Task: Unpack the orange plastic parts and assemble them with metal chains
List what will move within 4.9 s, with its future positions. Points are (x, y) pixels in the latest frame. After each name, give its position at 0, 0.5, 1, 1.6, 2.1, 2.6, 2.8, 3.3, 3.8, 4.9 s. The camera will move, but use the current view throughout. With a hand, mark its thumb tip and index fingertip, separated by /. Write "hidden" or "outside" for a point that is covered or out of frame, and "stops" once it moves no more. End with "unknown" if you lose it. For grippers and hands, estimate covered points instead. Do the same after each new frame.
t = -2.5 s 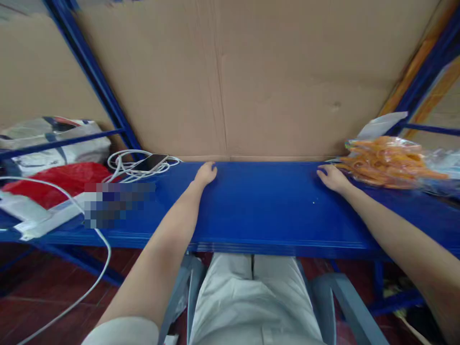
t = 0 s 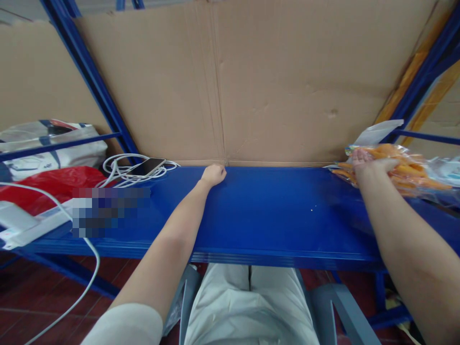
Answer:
clear plastic bag with colorful header: (388, 156) (389, 156) (325, 170) (262, 183) (259, 179) (263, 174) (264, 173) (262, 157) (262, 151) (275, 154)
bunch of yellow-orange plastic parts: hidden hidden hidden (261, 182) (259, 179) (264, 175) (265, 174) (261, 161) (261, 160) (270, 162)
left hand: (223, 170)/(222, 173) (223, 170)/(222, 173) (226, 171)/(225, 172) (237, 176)/(239, 173) (241, 175)/(247, 170) (250, 187)/(254, 171) (252, 182)/(259, 173) (252, 147)/(252, 152) (257, 136)/(256, 132) (260, 156)/(262, 154)
right hand: (393, 156)/(365, 152) (382, 148)/(355, 142) unknown

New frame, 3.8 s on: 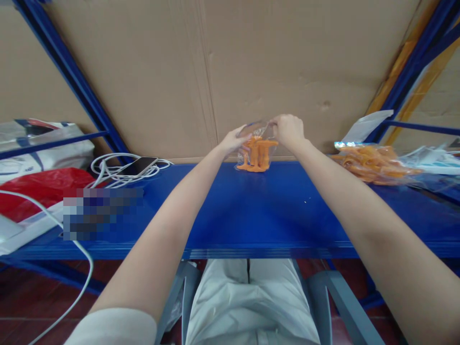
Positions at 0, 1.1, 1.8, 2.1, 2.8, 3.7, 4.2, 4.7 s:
clear plastic bag with colorful header: (256, 146) (269, 149) (264, 117) (252, 103) (248, 158) (252, 168) (246, 172) (249, 177)
bunch of yellow-orange plastic parts: (256, 155) (264, 157) (264, 170) stops
left hand: (251, 131)/(250, 127) (254, 151)/(256, 149) (241, 116)/(236, 114) (216, 88)/(217, 100) (235, 150)/(227, 154) (228, 154)/(228, 164) (225, 151)/(223, 161) (239, 157)/(228, 169)
right hand: (271, 121)/(268, 123) (274, 145)/(277, 152) (278, 100)/(283, 111) (273, 83)/(270, 97) (258, 148)/(263, 153) (269, 149)/(270, 157) (266, 152)/(267, 162) (267, 150)/(270, 160)

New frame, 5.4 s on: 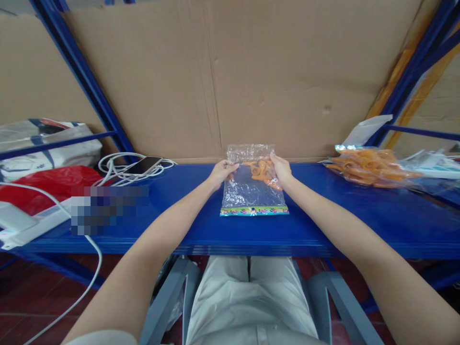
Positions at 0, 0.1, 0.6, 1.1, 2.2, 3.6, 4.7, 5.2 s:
clear plastic bag with colorful header: (252, 180) (251, 178) (253, 180) (254, 185) (250, 182) (239, 169) (256, 145) (192, 139)
left hand: (243, 163)/(233, 165) (243, 163)/(231, 165) (243, 162)/(229, 168) (240, 160)/(233, 166) (232, 152)/(229, 164) (212, 154)/(215, 158) (236, 175)/(255, 162) (192, 166)/(203, 156)
right hand: (267, 146)/(267, 159) (268, 145)/(265, 160) (270, 148)/(269, 158) (265, 148)/(265, 158) (263, 149)/(262, 157) (254, 158)/(259, 168) (271, 144)/(266, 150) (253, 173)/(249, 168)

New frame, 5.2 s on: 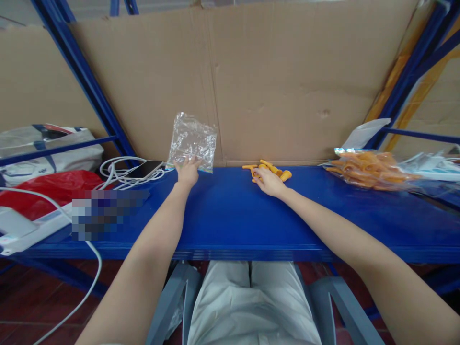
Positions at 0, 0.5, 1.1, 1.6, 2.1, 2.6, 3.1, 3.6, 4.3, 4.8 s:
clear plastic bag with colorful header: (193, 143) (184, 155) (174, 168) stops
right hand: (254, 176)/(250, 171) (251, 184)/(247, 183) (251, 185)/(247, 185) (251, 185)/(246, 184) (257, 184)/(247, 183) (261, 178)/(252, 177) (299, 149)/(293, 150) (332, 168)/(328, 162) unknown

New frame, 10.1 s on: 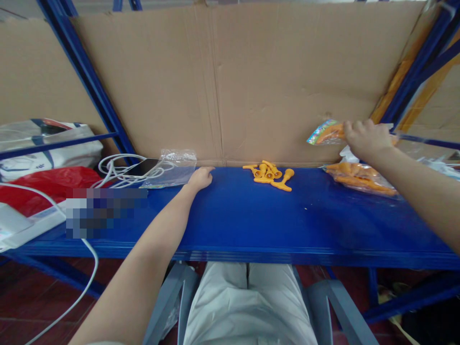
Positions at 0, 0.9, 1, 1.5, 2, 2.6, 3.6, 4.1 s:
bunch of yellow-orange plastic parts: (269, 174) (269, 174) (269, 174) (286, 173) (288, 177) stops
clear plastic bag with colorful header: (344, 133) (228, 171) (233, 172) (253, 178) (252, 173) (255, 166) (254, 146) (258, 136)
bunch of orange plastic parts: (336, 133) (227, 171) (233, 172) (251, 178) (252, 174) (255, 169) (252, 172) (256, 180)
left hand: (209, 174)/(214, 169) (224, 172)/(225, 156) (227, 175)/(226, 158) (243, 187)/(247, 168) (244, 172)/(244, 171) (241, 162)/(242, 165) (241, 127)/(236, 131) (233, 111)/(230, 118)
right hand: (349, 130)/(348, 128) (243, 171)/(229, 161) (247, 172)/(234, 162) (263, 178)/(254, 169) (260, 186)/(258, 165) (265, 162)/(267, 167) (270, 119)/(276, 129) (274, 94)/(276, 114)

